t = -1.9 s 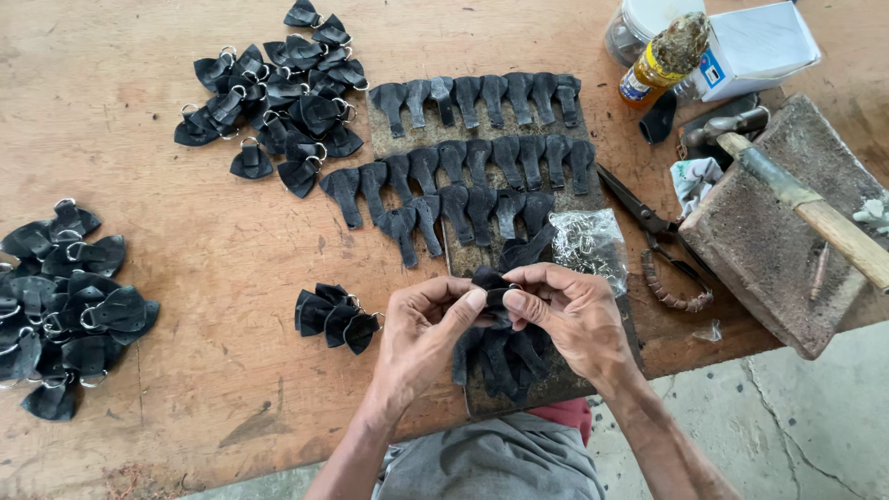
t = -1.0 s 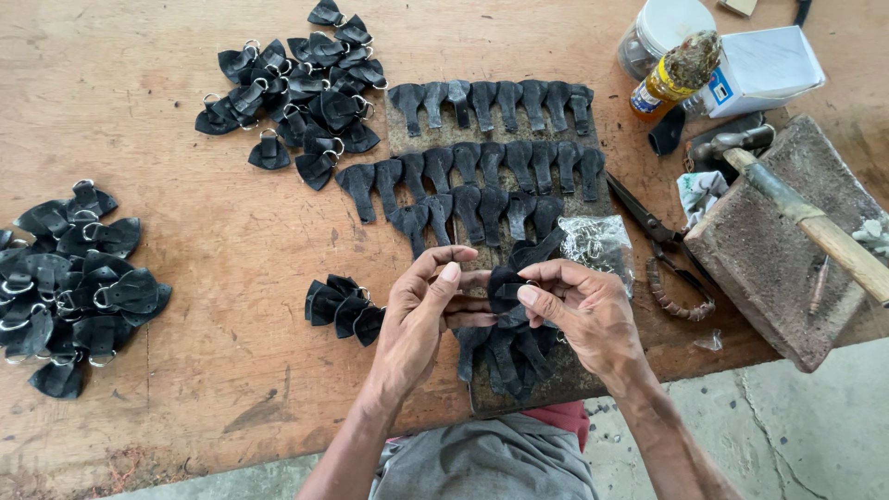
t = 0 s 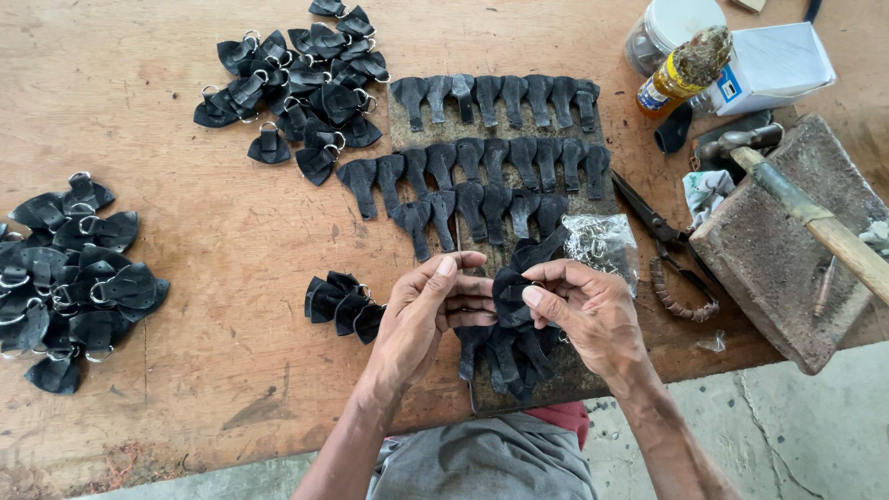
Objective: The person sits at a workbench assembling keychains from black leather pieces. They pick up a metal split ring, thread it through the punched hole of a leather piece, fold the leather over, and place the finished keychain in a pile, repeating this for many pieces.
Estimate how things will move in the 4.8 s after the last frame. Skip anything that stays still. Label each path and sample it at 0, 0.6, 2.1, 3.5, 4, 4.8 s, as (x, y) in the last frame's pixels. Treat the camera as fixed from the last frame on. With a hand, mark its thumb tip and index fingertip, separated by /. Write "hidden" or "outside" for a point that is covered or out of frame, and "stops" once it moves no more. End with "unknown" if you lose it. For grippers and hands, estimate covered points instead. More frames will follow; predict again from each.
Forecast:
black leather tab with metal ring: (510, 292) (502, 295) (481, 306) (512, 334) (388, 318) (367, 319)
black leather piece: (471, 344) (471, 344) (471, 344) (471, 344) (471, 344) (520, 309)
left hand: (447, 260)/(480, 260) (502, 299)/(505, 291) (476, 317)/(482, 300) (496, 353)/(510, 330) (386, 323)/(391, 302) (513, 324)/(498, 285)
right hand: (529, 297)/(526, 278) (523, 305)/(517, 286) (508, 312)/(512, 294) (522, 332)/(514, 328) (550, 328)/(538, 307) (564, 317)/(557, 290)

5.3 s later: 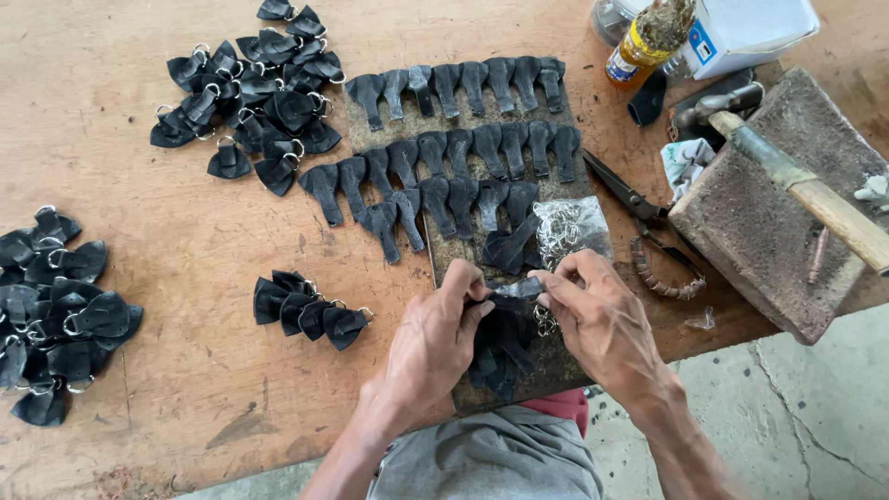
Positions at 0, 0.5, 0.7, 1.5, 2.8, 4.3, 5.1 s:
black leather piece: (508, 293) (509, 290) (500, 295) (480, 295) (481, 305) (495, 285) (501, 279)
small metal ring: hidden hidden hidden (527, 291) (508, 304) (520, 273) hidden
left hand: (485, 304)/(474, 288) (484, 306)/(491, 290) (477, 306)/(488, 295) (486, 306)/(487, 287) (496, 304)/(491, 290) (489, 315)/(487, 260) (418, 257)/(427, 240)
right hand: (543, 297)/(535, 276) (561, 284)/(563, 277) (561, 286)/(558, 257) (538, 298)/(532, 280) (521, 314)/(510, 283) (524, 284)/(516, 267) (524, 275)/(519, 261)

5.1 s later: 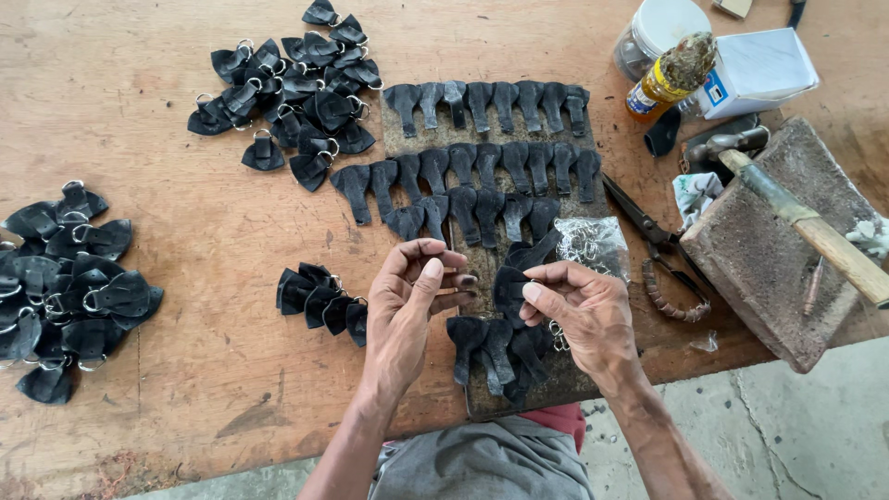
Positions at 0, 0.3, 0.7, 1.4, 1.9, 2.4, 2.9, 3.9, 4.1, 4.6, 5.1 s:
black leather piece: (510, 292) (510, 293) (509, 293) (487, 297) (501, 304) (491, 320) (501, 359) (353, 318) stops
black leather piece: (465, 340) (465, 340) (465, 340) (465, 340) (465, 340) (465, 340) (465, 340) (465, 340) (474, 319) (533, 291) (523, 292)
small metal ring: hidden hidden hidden (515, 290) (529, 303) (532, 315) hidden hidden (376, 305) stops
small metal ring: hidden hidden hidden hidden hidden hidden hidden hidden (561, 317) (563, 305) (565, 283)
left hand: (432, 263)/(442, 248) (445, 266)/(459, 259) (486, 282)/(497, 286) (499, 302)/(497, 291) (505, 313)/(508, 292) (497, 323)/(506, 317) (495, 364)/(511, 350) (440, 331)/(440, 305) (482, 336)/(479, 306) (509, 314)/(507, 290) (490, 288)/(497, 272)
right hand: (531, 290)/(527, 276) (531, 291)/(527, 277) (530, 293)/(527, 280) (518, 301)/(523, 297) (527, 322)/(515, 294) (516, 314)/(524, 312) (521, 360)/(521, 352) (578, 341)/(566, 324) (567, 324)/(568, 312) (566, 311)/(571, 299) (579, 289)/(585, 277)

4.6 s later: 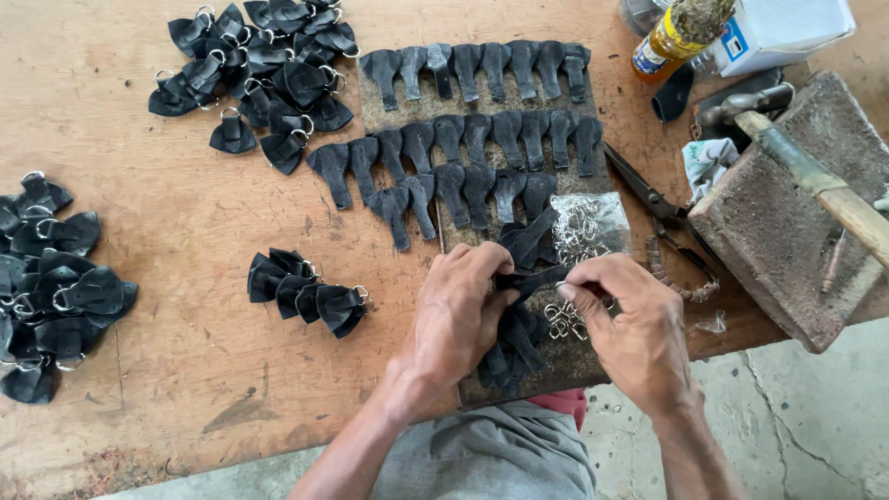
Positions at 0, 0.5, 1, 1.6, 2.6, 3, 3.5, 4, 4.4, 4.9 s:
black leather piece: (522, 282) (504, 285) (501, 293) (480, 290) (472, 296) (466, 295) (478, 307) (488, 318) (485, 321) (478, 314)
small metal ring: (563, 285) (563, 263) (540, 266) (523, 271) (514, 279) (514, 282) (514, 286) (513, 300) (509, 302) (500, 298)
left hand: (507, 296)/(504, 271) (485, 270)/(492, 254) (480, 272)/(496, 260) (499, 292)/(484, 264) (505, 292)/(504, 276) (500, 291)/(498, 272) (504, 301)/(514, 273) (503, 329)/(521, 288) (505, 327)/(518, 292) (503, 325)/(498, 289)
right hand: (566, 291)/(572, 279) (579, 269)/(585, 257) (543, 290)/(546, 255) (531, 292)/(531, 257) (518, 300)/(517, 265) (522, 301)/(509, 273) (525, 294)/(519, 267) (521, 299)/(519, 275) (523, 295)/(524, 272) (522, 289)/(524, 298)

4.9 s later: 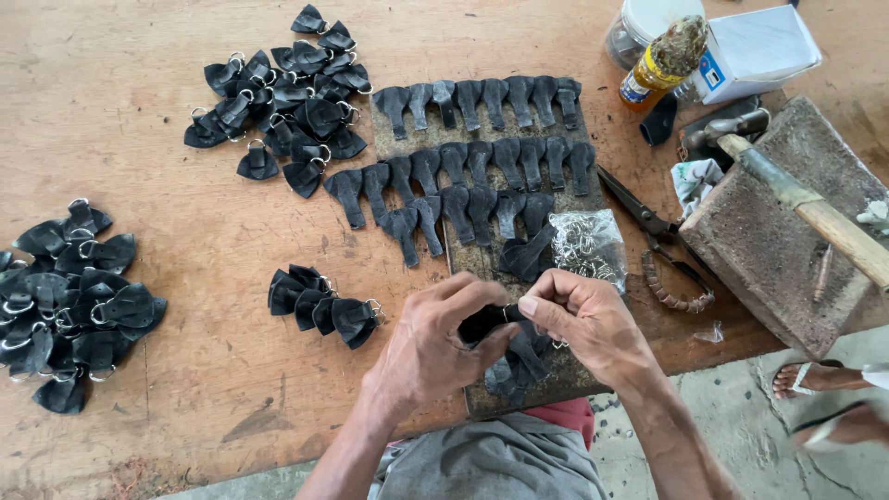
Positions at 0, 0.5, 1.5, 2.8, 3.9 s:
black leather piece: (483, 322) (475, 327) (469, 321) (493, 285) (502, 284)
small metal ring: (504, 314) (500, 315) (494, 311) (511, 292) hidden
left hand: (508, 339)/(502, 304) (500, 336)/(497, 309) (495, 334)/(486, 303) (502, 303)/(494, 296) (498, 310)/(489, 288)
right hand: (525, 305)/(528, 315) (526, 306)/(526, 317) (512, 306)/(511, 317) (519, 308)/(518, 284) (524, 292)/(517, 274)

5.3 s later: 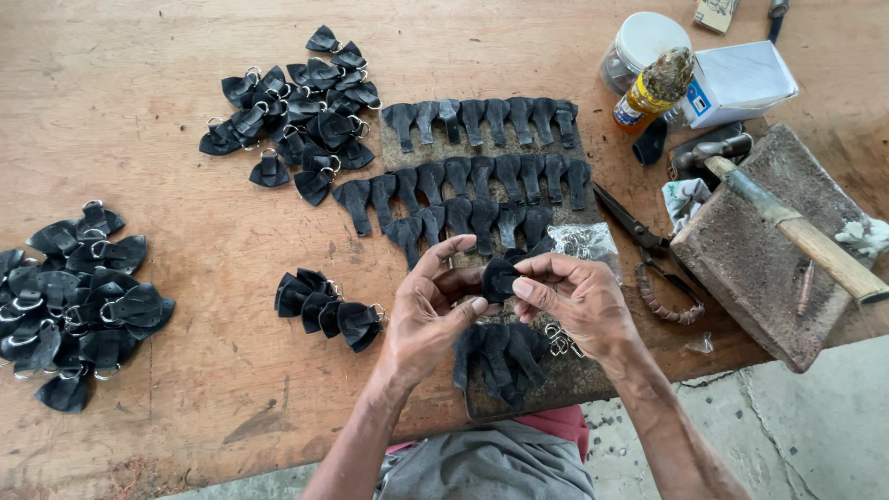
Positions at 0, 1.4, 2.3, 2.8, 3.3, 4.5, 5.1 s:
black leather piece: (499, 281) (494, 284) (478, 301) (490, 334) (484, 311) (506, 306) (505, 345)
small metal ring: hidden hidden (501, 293) (520, 335) (510, 312) (534, 305) hidden
left hand: (483, 301)/(470, 237) (492, 292)/(492, 285) (488, 312)/(489, 292) (497, 340)/(506, 321) (491, 319)/(495, 302) (502, 321)/(510, 294) (512, 350)/(528, 335)
right hand: (522, 286)/(515, 271) (512, 294)/(507, 279) (502, 311)/(502, 298) (530, 356)/(527, 343) (516, 319)/(513, 312) (513, 320)/(510, 302) (534, 348)/(528, 343)

